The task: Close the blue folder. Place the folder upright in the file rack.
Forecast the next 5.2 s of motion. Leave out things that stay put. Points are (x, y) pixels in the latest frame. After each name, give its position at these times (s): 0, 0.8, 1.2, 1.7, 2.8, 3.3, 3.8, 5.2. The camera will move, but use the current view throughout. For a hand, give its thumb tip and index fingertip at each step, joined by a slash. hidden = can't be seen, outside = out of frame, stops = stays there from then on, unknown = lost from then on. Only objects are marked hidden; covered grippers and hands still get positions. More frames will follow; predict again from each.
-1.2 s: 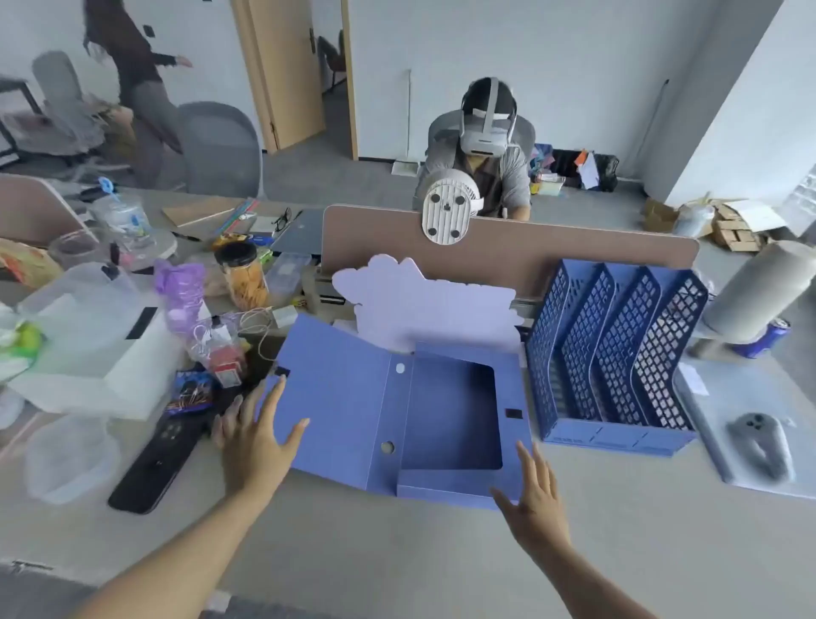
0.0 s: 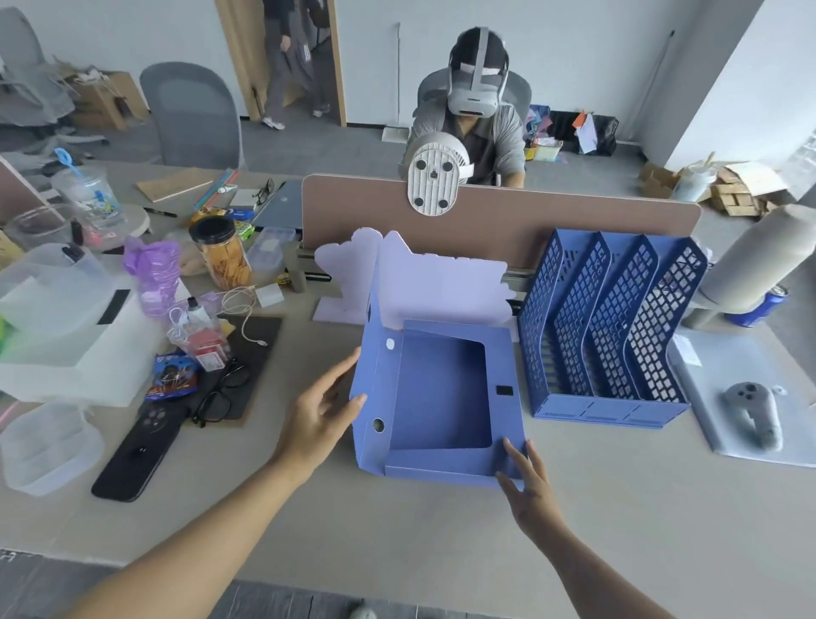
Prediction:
blue box folder: (433, 398) (454, 393) (457, 400) (459, 402) (430, 397) (471, 311) (629, 342) (594, 300)
left hand: (362, 398)/(357, 356) (427, 410)/(391, 381) (433, 416)/(393, 378) (436, 422)/(398, 383) (416, 427)/(373, 368) (440, 349)/(402, 268) (588, 369)/(577, 277) (581, 328)/(584, 274)
right hand: (498, 478)/(501, 444) (502, 421)/(514, 383) (499, 450)/(517, 407) (514, 466)/(516, 416) (478, 428)/(494, 387) (534, 319)/(544, 300) (702, 364)/(804, 267) (580, 351)/(651, 319)

